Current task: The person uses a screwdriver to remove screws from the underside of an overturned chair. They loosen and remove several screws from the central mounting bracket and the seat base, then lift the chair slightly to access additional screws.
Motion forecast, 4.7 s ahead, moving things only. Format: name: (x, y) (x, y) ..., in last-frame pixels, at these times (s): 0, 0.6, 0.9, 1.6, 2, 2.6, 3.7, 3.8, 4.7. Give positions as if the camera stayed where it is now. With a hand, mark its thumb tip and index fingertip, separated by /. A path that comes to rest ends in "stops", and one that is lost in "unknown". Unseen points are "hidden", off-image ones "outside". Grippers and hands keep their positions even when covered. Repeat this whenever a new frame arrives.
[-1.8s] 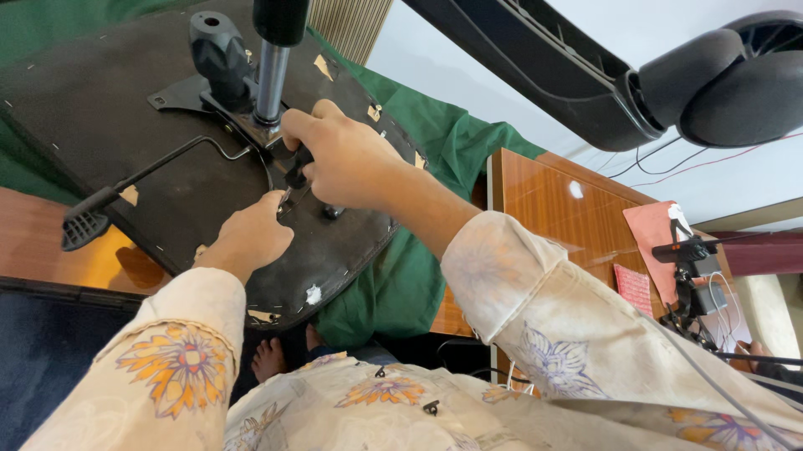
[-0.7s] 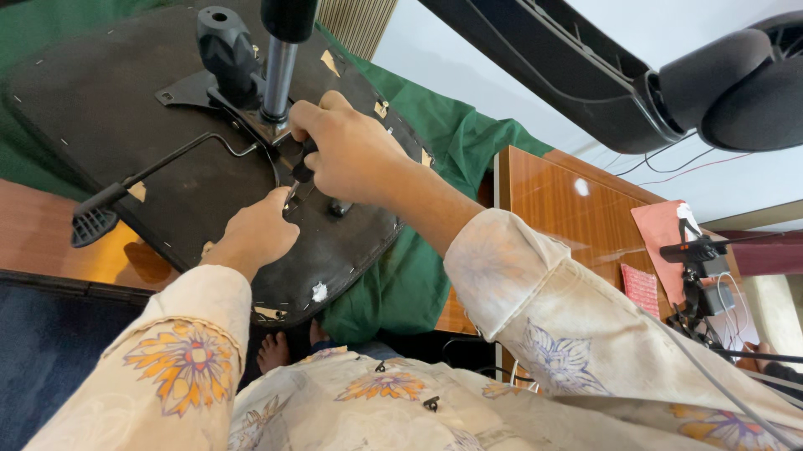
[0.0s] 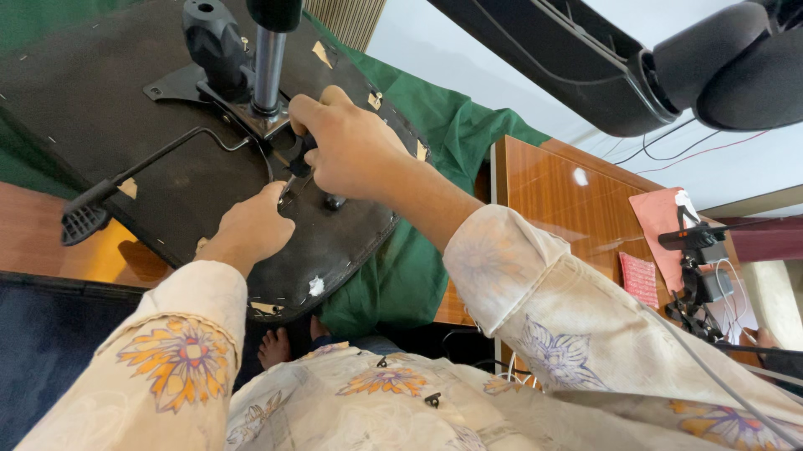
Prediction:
black-handled screwdriver: (301, 164) (299, 164) (302, 168) (291, 162) (281, 171) (284, 171) (285, 172) (286, 172) (294, 167)
right hand: (315, 160)/(304, 130) (311, 163)/(301, 132) (307, 158)/(318, 133) (300, 170)/(291, 134) (277, 157)/(280, 128) (279, 157)/(287, 126) (290, 164)/(287, 131) (281, 157)/(287, 125) (307, 163)/(292, 130)

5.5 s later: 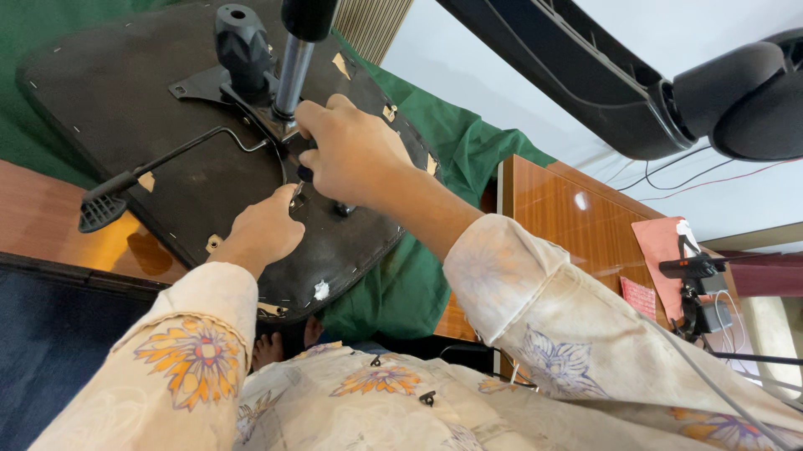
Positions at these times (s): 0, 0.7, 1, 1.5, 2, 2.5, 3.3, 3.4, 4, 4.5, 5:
right hand: (308, 161)/(311, 136) (318, 162)/(318, 136) (311, 153)/(328, 128) (317, 160)/(326, 134) (340, 169)/(326, 131) (312, 160)/(322, 131) (298, 162)/(310, 141) (301, 156)/(320, 137) (311, 160)/(319, 132) (335, 170)/(330, 131) (314, 165)/(322, 138)

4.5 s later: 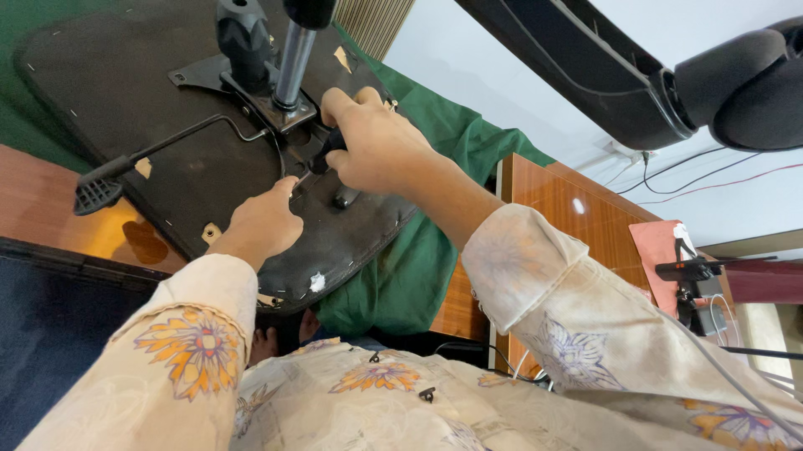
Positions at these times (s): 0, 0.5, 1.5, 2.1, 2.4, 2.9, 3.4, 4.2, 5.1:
right hand: (338, 160)/(333, 120) (317, 154)/(325, 127) (318, 155)/(332, 128) (320, 156)/(337, 129) (325, 166)/(328, 137) (327, 148)/(355, 127) (330, 161)/(331, 137) (334, 155)/(349, 131) (340, 169)/(358, 151)

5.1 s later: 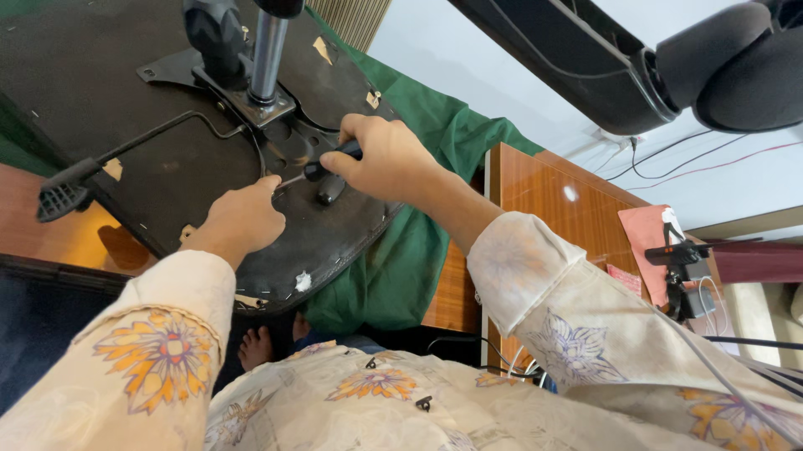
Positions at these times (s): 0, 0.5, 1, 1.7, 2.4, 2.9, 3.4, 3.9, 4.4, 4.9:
right hand: (327, 164)/(347, 145) (327, 179)/(316, 155) (308, 155)/(318, 144) (316, 174)/(316, 155) (305, 156)/(319, 138) (314, 160)/(317, 138) (307, 154)/(320, 141) (314, 175)/(316, 139) (305, 159)/(311, 136) (306, 150)/(326, 140)

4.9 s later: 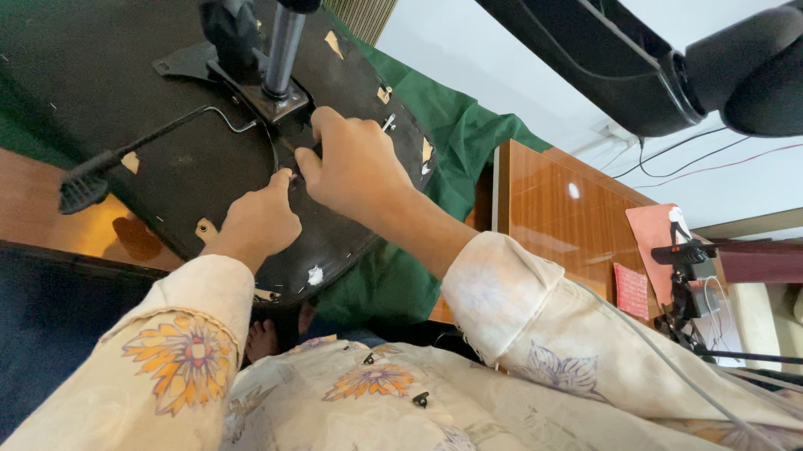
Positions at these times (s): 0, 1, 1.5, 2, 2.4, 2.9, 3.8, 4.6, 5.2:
black-handled screwdriver: (301, 168) (307, 160) (317, 165) (383, 201) (406, 212) (381, 215) (404, 191) (402, 211) (397, 211)
black office chair: (252, 105) (252, 105) (252, 105) (252, 105) (243, 85) (228, 79) (256, 87) (270, 100) (280, 102)
left hand: (281, 217)/(280, 170) (276, 218)/(279, 169) (282, 221)/(277, 174) (219, 230)/(200, 198) (218, 224)/(150, 255) (189, 223)/(182, 241) (235, 232)/(241, 246) (300, 226)/(311, 233) (317, 231)/(312, 239)
right hand: (305, 154)/(325, 143) (311, 144)/(326, 124) (324, 156)/(347, 134) (399, 237)/(401, 227) (397, 247)/(402, 237) (378, 247)/(380, 237) (390, 216)/(393, 211) (373, 223)/(378, 224) (379, 229)/(384, 226)

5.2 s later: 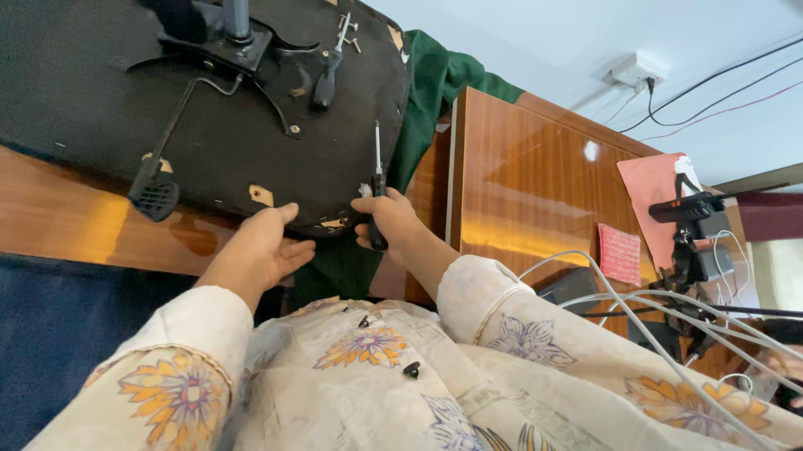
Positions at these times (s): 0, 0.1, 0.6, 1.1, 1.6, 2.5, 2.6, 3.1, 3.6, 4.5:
black-handled screwdriver: (378, 183) (378, 183) (376, 180) (381, 186) (396, 189) (410, 200) (416, 197) (414, 189) (406, 185) (410, 203)
black office chair: (228, 68) (240, 71) (253, 71) (259, 79) (272, 76) (280, 96) (280, 92) (264, 80) (249, 81) (255, 88)
left hand: (294, 208)/(293, 215) (277, 203)/(268, 206) (191, 204)/(178, 194) (169, 179)/(169, 181) (146, 178)/(142, 170) (224, 196)/(238, 204) (215, 192)/(230, 200) (204, 184)/(216, 188) (183, 184)/(190, 193) (245, 195)/(246, 202)
right hand: (359, 203)/(365, 199) (359, 204)/(368, 200) (362, 202)/(376, 194) (367, 208)/(380, 202) (374, 210)/(390, 206) (388, 219)/(408, 215) (396, 213)/(416, 212) (390, 202)/(406, 199) (383, 200)/(398, 197) (389, 210)/(400, 213)

